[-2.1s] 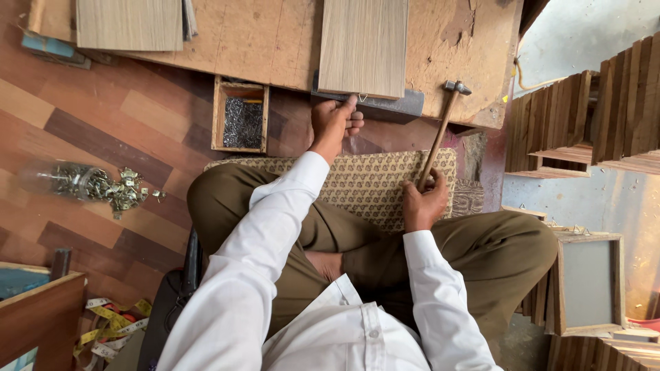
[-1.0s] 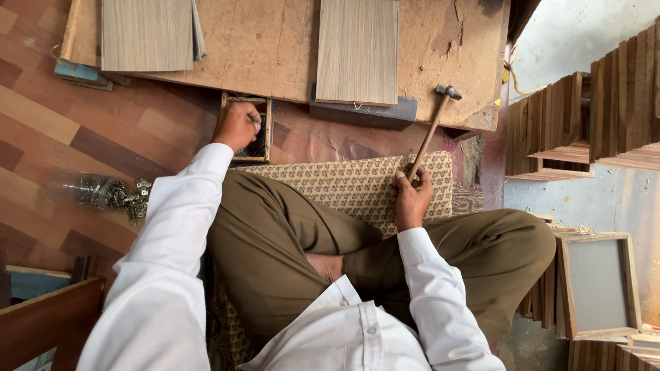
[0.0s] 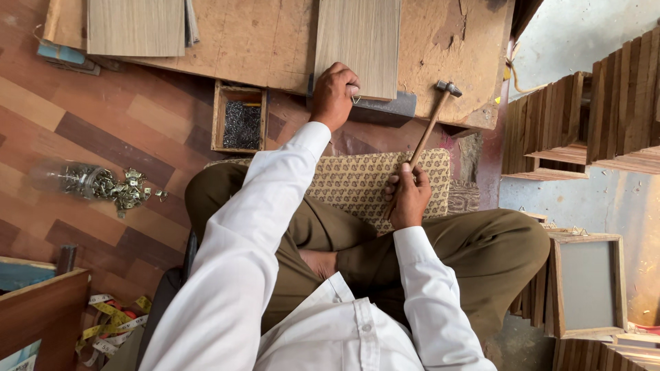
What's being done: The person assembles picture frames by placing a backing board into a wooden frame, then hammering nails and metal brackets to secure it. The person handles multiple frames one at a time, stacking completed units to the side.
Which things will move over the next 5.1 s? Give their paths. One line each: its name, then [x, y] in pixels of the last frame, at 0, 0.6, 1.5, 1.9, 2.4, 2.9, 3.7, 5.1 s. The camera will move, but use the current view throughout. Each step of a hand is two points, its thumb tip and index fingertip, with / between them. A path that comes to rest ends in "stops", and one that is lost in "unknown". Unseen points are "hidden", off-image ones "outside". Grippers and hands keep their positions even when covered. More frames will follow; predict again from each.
wooden-handled hammer: [426, 138] [385, 138] [404, 116] [395, 115] [400, 107] [400, 120] [423, 138] [431, 134]
backed picture frame with metal hanger: [357, 43] [357, 43] [357, 43] [357, 43] [357, 43] [357, 43] [362, 31] [357, 40]
left hand: [351, 88]/[354, 86] [356, 91]/[358, 90] [359, 88]/[358, 83] [344, 85]/[352, 69] [343, 81]/[352, 68] [342, 77]/[350, 69] [366, 66]/[363, 70] [248, 132]/[257, 128]
right hand: [405, 166]/[404, 165] [387, 185]/[391, 179] [408, 180]/[415, 164] [410, 175]/[419, 163] [408, 175]/[413, 165] [405, 182]/[410, 173] [418, 167]/[431, 159] [412, 136]/[429, 122]

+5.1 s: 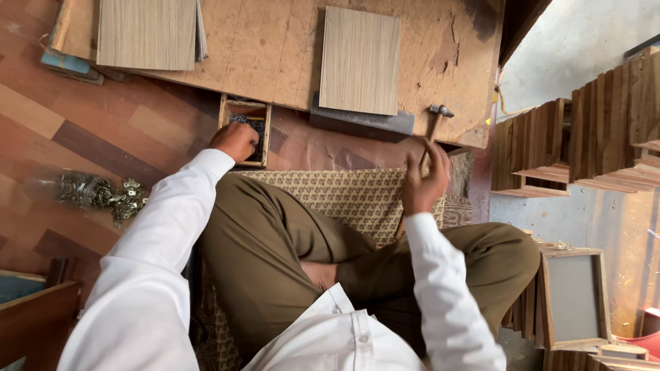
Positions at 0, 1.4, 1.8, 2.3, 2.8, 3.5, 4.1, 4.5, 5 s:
wooden-handled hammer: [427, 153] [423, 151] [389, 142] [389, 145] [415, 137] [413, 145] [413, 178] stops
backed picture frame with metal hanger: [360, 61] [360, 61] [360, 61] [360, 61] [360, 61] [360, 59] [416, 80] outside hidden
left hand: [248, 146]/[257, 141] [353, 106]/[354, 105] [356, 105]/[356, 105] [352, 103]/[354, 102] [342, 99]/[354, 86] [344, 102]/[324, 72] [340, 110]/[342, 94] [399, 166]/[407, 155] [315, 154]/[318, 146]
right hand: [409, 154]/[425, 141] [404, 186]/[395, 185] [392, 194]/[397, 184] [392, 194]/[398, 186] [408, 191]/[415, 179] [404, 185]/[396, 186] [445, 178]/[429, 165] [583, 293]/[590, 284] [555, 295]/[572, 297]

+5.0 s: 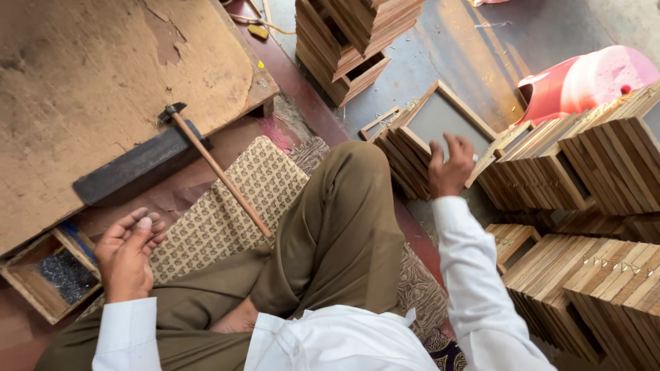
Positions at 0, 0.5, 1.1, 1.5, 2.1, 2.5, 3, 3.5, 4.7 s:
wooden-handled hammer: [219, 171] [219, 171] [219, 171] [227, 140] [238, 121] [231, 130] stops
open wooden frame: hidden outside [71, 145] [61, 157] [82, 135] [46, 138] [81, 121] [78, 123] [89, 129]
left hand: [148, 221]/[146, 210] [156, 212]/[153, 204] [153, 192]/[161, 187] [92, 199]/[81, 188] [80, 185]/[77, 195] [71, 189]/[62, 171] outside/[0, 132] outside/[5, 142] outside
right hand: [434, 144]/[445, 135] outside [156, 193]/[137, 181] [245, 173]/[239, 144] [250, 153]/[253, 137] [243, 148]/[243, 131] [238, 151]/[237, 139] [235, 157]/[238, 140] [239, 159]/[242, 140]

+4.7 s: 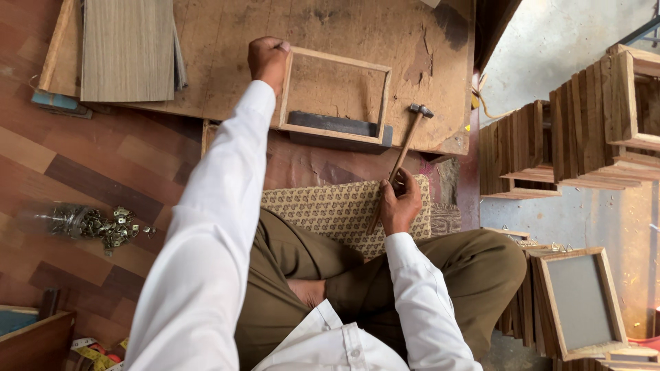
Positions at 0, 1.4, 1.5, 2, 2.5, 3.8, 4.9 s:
wood-grain backing board: [128, 47] [335, 94] [337, 95] [335, 96] [333, 97] [326, 89] [326, 89]
left hand: [292, 38]/[290, 39] [285, 105]/[282, 95] [285, 110]/[279, 97] [284, 125]/[281, 119] [282, 126]/[279, 119] [231, 167]/[236, 155] [239, 151]/[240, 151]
right hand: [385, 181]/[399, 170] [381, 149]/[392, 129] [380, 147]/[383, 131] [382, 142]/[380, 136] [383, 142]/[376, 136] [378, 134]/[376, 131] [376, 134]/[379, 128]

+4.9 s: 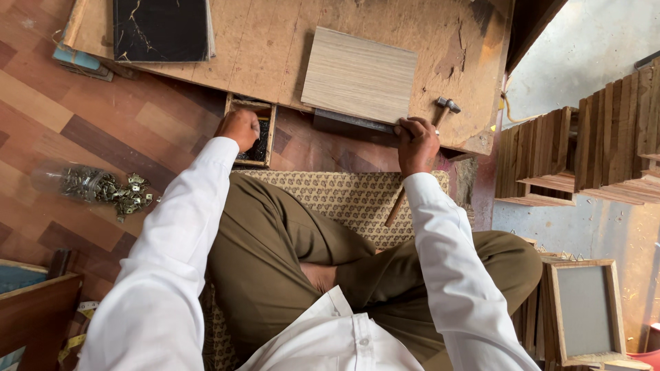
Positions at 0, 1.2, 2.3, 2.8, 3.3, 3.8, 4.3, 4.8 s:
wooden-handled hammer: [418, 162] [428, 153] [437, 148] [414, 153] [431, 148] [401, 161] [386, 158] [375, 153]
left hand: [258, 131]/[259, 130] [387, 120]/[387, 119] [376, 110]/[379, 110] [375, 113]/[379, 114] [377, 109]/[379, 109] [309, 94]/[311, 86] [321, 109]/[311, 92] [305, 103]/[308, 94]
right hand: [399, 126]/[403, 120] [412, 184]/[401, 183] [419, 211]/[423, 202] [413, 210]/[415, 196] [414, 208]/[419, 201] [398, 203]/[399, 205] [385, 199]/[389, 197] [379, 196]/[381, 192]

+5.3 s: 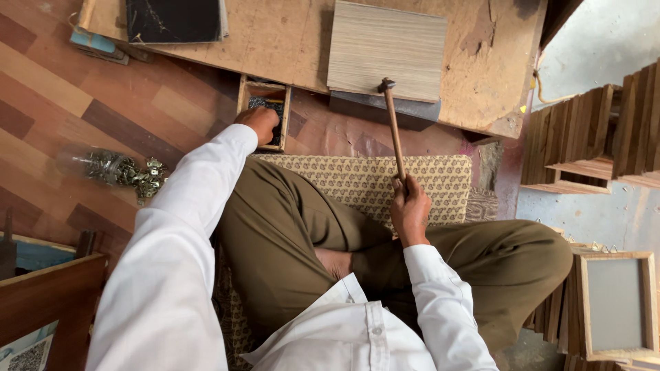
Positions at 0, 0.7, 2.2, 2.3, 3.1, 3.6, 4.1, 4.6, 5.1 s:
wooden-handled hammer: [396, 137] [395, 136] [378, 125] [376, 125] [388, 116] [391, 115] [458, 128] [450, 152] [450, 152]
open wooden frame: [387, 54] [387, 54] [387, 54] [387, 54] [387, 54] [387, 54] [385, 50] [394, 50] [399, 59]
wood-grain backing board: [387, 52] [387, 52] [387, 52] [387, 52] [387, 52] [387, 52] [385, 48] [394, 50] [400, 59]
small nail: hidden [270, 123] [343, 84] [345, 84] hidden hidden hidden hidden hidden
left hand: [263, 130]/[269, 130] [269, 121]/[268, 118] [345, 87]/[346, 85] [346, 88]/[346, 85] [334, 82]/[338, 75] [335, 83]/[339, 76] [342, 81]/[327, 67] [327, 42]/[327, 29] [327, 64]/[318, 61]
right hand: [398, 181]/[400, 175] [396, 180]/[400, 174] [390, 178]/[397, 165] [389, 174]/[396, 162] [401, 168]/[409, 153] [401, 173]/[412, 161] [446, 169]/[437, 166] [474, 110]/[522, 84] [475, 84]/[472, 76]

